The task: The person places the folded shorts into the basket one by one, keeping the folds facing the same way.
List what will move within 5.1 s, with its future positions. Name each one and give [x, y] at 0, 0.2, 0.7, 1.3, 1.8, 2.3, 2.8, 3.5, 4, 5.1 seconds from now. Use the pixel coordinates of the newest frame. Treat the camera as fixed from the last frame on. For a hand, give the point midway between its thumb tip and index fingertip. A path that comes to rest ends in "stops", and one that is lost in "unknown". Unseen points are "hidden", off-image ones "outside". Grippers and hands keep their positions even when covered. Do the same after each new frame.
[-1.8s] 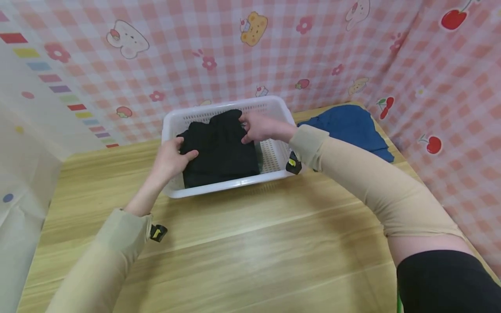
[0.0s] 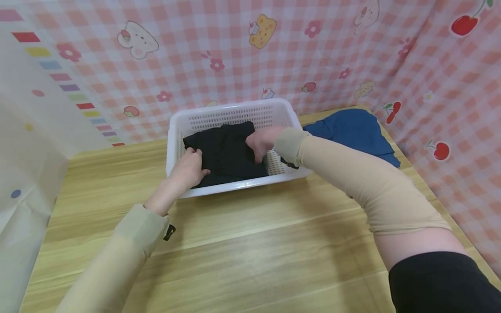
folded blue shorts: [355, 135] [355, 135] [355, 135] [355, 135] [355, 135] [355, 135] [355, 135] [355, 135] [355, 135] [351, 147]
left hand: [205, 160] [205, 160] [204, 154] [215, 153] [226, 160] [245, 166] [270, 170] [302, 185] [317, 182] [324, 179]
right hand: [255, 158] [257, 158] [253, 148] [261, 149] [269, 156] [280, 161] [295, 160] [327, 152] [350, 146] [363, 141]

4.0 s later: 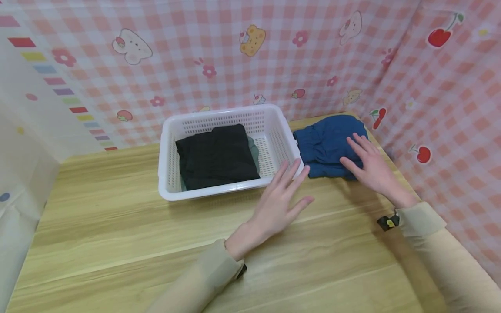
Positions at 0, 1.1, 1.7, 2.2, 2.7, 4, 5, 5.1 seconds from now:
folded blue shorts: [333, 147] [334, 148] [335, 156] [340, 168] [343, 174] [342, 194] [316, 216] [312, 217]
left hand: [306, 184] [313, 181] [306, 174] [302, 171] [307, 174] [305, 186] [274, 212] [271, 213]
right hand: [338, 149] [351, 145] [351, 157] [354, 167] [356, 160] [348, 183] [329, 196] [325, 197]

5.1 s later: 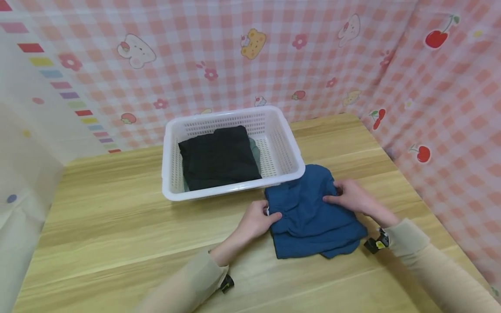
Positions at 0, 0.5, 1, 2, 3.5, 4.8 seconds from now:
folded blue shorts: [312, 213] [295, 219] [279, 225] [255, 231] [250, 209] [241, 181]
left hand: [272, 213] [255, 218] [243, 217] [218, 220] [211, 211] [197, 190]
right hand: [326, 197] [309, 199] [297, 204] [276, 209] [276, 200] [273, 169]

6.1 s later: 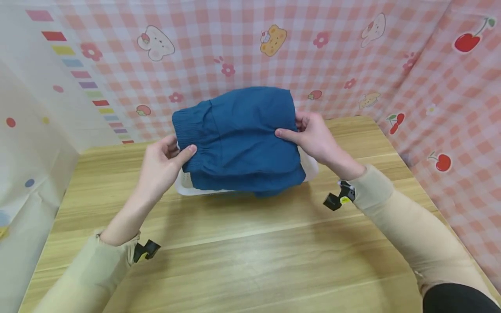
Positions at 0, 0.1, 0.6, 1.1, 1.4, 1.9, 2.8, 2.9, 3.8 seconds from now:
folded blue shorts: [240, 140] [239, 135] [233, 115] [232, 125] [236, 141] [239, 151] stops
left hand: [197, 141] [196, 136] [189, 119] [191, 125] [196, 137] [199, 146] [203, 145] stops
right hand: [274, 130] [273, 125] [267, 101] [262, 114] [260, 127] [270, 135] [269, 152] stops

